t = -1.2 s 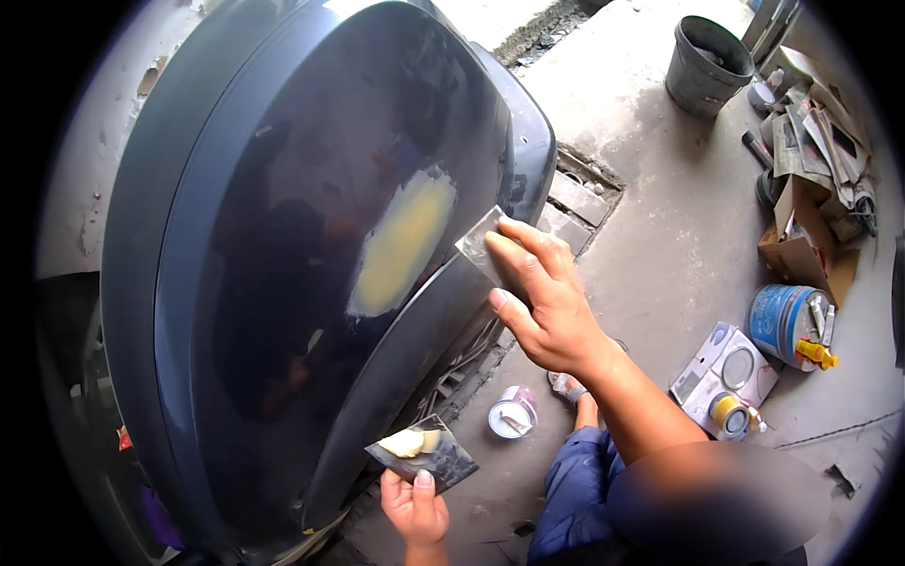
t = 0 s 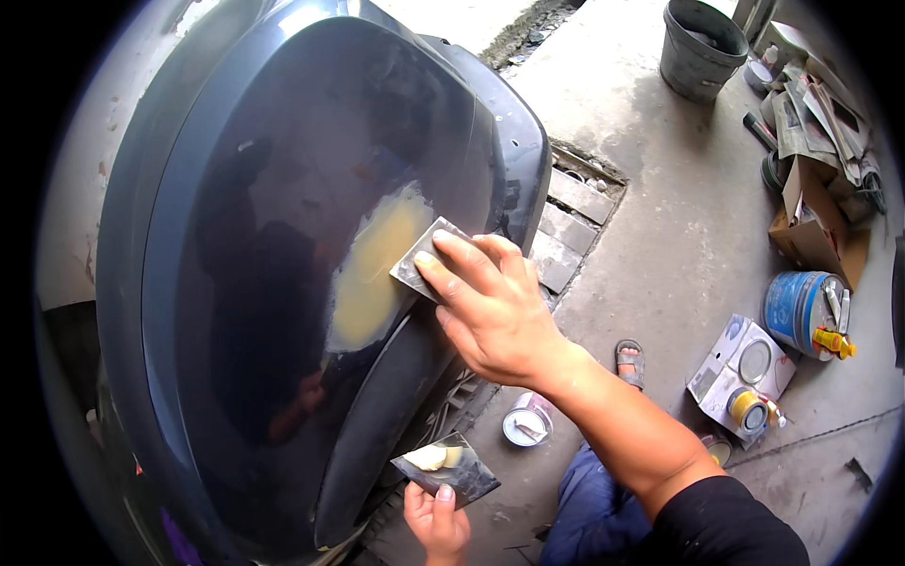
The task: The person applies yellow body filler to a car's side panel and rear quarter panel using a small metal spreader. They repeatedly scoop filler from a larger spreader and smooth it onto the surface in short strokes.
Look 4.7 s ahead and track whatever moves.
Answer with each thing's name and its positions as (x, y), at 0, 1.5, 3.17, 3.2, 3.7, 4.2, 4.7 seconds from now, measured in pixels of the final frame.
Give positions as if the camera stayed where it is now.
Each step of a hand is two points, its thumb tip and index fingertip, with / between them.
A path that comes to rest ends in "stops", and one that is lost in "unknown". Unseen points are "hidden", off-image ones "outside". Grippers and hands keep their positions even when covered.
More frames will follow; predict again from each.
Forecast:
small metal spreader: (431, 260) (385, 316) (398, 353) (399, 361) (460, 236) (382, 347) (420, 504)
large metal spreader with yellow filler: (445, 470) (335, 470) (337, 472) (336, 470) (344, 474) (330, 481) (339, 468)
left hand: (447, 492)/(430, 462) (342, 497)/(307, 459) (339, 497)/(306, 460) (342, 495)/(308, 457) (349, 499)/(310, 458) (335, 506)/(302, 472) (346, 497)/(318, 454)
right hand: (447, 305)/(424, 256) (391, 369)/(373, 314) (411, 397)/(396, 345) (415, 407)/(399, 352) (459, 291)/(469, 223) (378, 389)/(394, 327) (484, 527)/(434, 493)

